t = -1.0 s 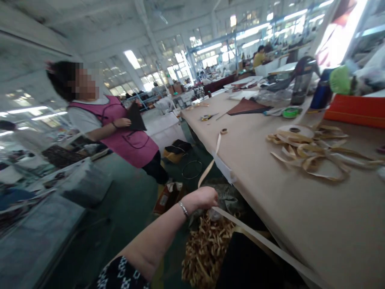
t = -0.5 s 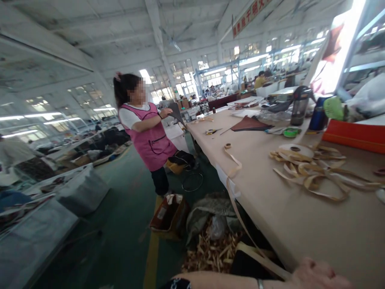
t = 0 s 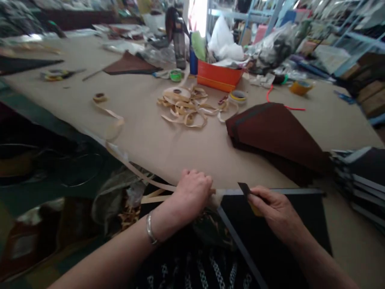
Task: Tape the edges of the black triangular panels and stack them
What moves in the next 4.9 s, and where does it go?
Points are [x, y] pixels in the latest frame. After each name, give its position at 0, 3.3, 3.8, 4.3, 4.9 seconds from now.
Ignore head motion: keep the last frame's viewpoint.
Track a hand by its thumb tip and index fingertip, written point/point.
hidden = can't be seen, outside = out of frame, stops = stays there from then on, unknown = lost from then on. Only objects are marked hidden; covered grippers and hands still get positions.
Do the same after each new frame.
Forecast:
black triangular panel with taped edges: [277, 237] hidden outside outside outside
tape strip with tan backing: [159, 185] [198, 156] stops
small blade with yellow handle: [251, 199] hidden hidden outside [282, 158]
left hand: [212, 189]/[207, 190] [197, 160]/[196, 167] unknown

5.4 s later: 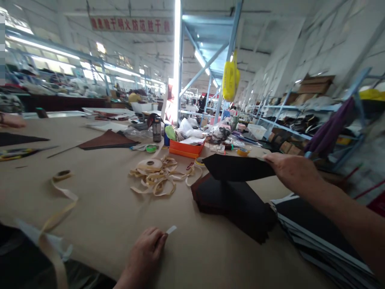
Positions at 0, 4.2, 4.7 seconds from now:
black triangular panel with brown reverse: [238, 168] [236, 233] [240, 256]
tape strip with tan backing: [170, 231] [203, 272] [216, 283]
left hand: [166, 234]/[163, 244] [200, 263]/[186, 276] [212, 286]/outside
right hand: [269, 162]/[264, 160] [244, 251]/[238, 246] [273, 262]/[266, 255]

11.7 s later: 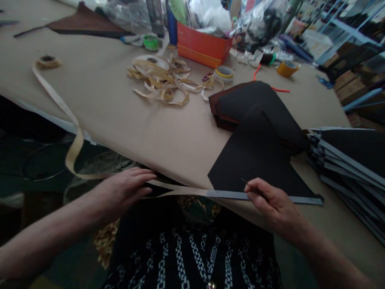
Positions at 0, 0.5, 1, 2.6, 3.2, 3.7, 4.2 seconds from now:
black triangular panel with brown reverse: [257, 162] [257, 162] [257, 162] [257, 162] [256, 176] [252, 207] [276, 230]
tape strip with tan backing: [159, 185] [198, 195] [208, 197] [217, 190] [221, 190] [233, 192] [246, 190]
small blade with yellow handle: [250, 185] [226, 183] [230, 193] [305, 161] [298, 177] [300, 259] [278, 188]
left hand: [150, 185]/[156, 178] [204, 198]/[197, 206] [212, 200]/[200, 210] [217, 187]/[212, 193] [217, 186]/[211, 192] [231, 186]/[220, 193] [239, 192]/[229, 199]
right hand: [246, 194]/[245, 199] [221, 178]/[212, 182] [232, 197]/[232, 210] [305, 164]/[296, 169] [292, 185]/[295, 190] [301, 260]/[309, 271] [262, 198]/[257, 194]

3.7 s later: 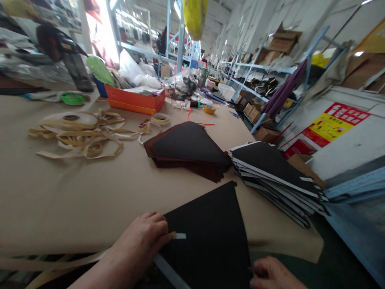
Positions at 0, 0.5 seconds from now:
black triangular panel with brown reverse: [208, 239] [210, 259]
tape strip with tan backing: [177, 236] [183, 230]
small blade with yellow handle: [253, 271] [208, 214]
right hand: [254, 272]/[262, 280] [196, 231]/[194, 228]

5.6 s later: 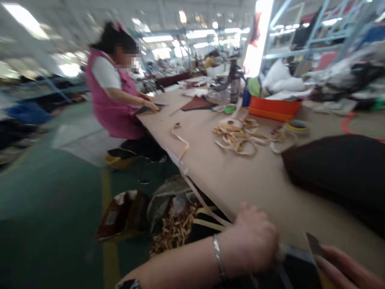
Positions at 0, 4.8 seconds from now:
tape strip with tan backing: [214, 218] [267, 200]
left hand: [273, 253]/[265, 241] [265, 204]/[254, 203]

